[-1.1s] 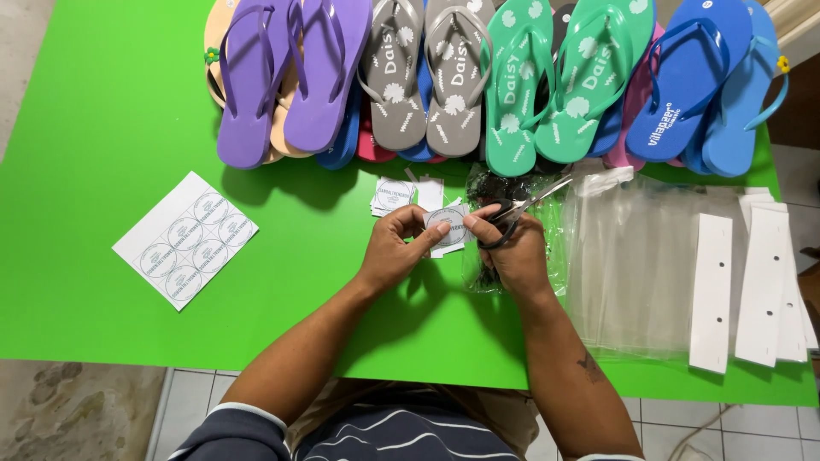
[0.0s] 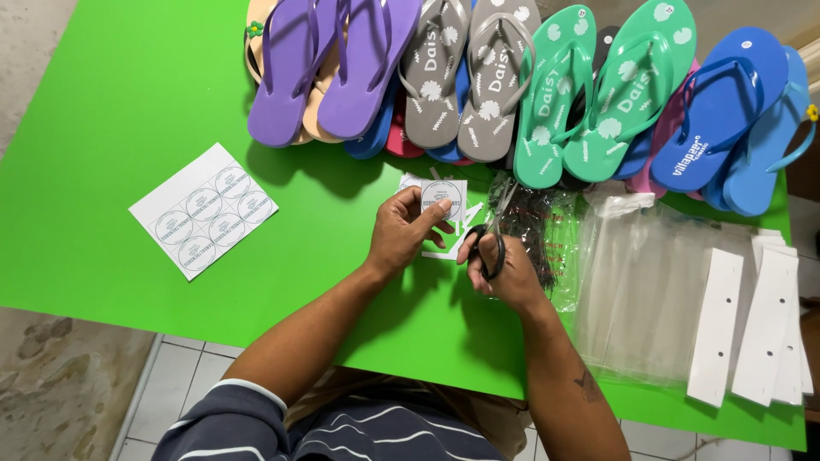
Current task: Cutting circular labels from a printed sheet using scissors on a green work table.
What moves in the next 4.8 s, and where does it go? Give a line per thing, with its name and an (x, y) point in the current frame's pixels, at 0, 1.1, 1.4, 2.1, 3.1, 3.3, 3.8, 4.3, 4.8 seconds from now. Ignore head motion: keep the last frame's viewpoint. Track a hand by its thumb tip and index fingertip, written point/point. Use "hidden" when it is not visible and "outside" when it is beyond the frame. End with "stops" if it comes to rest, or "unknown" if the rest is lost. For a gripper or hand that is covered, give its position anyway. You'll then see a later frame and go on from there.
black-handled scissors: (491, 232) (463, 249) stops
right hand: (484, 231)/(459, 261) (449, 254)/(448, 290) (450, 253)/(449, 289) (450, 253)/(450, 291) (444, 252)/(452, 294) stops

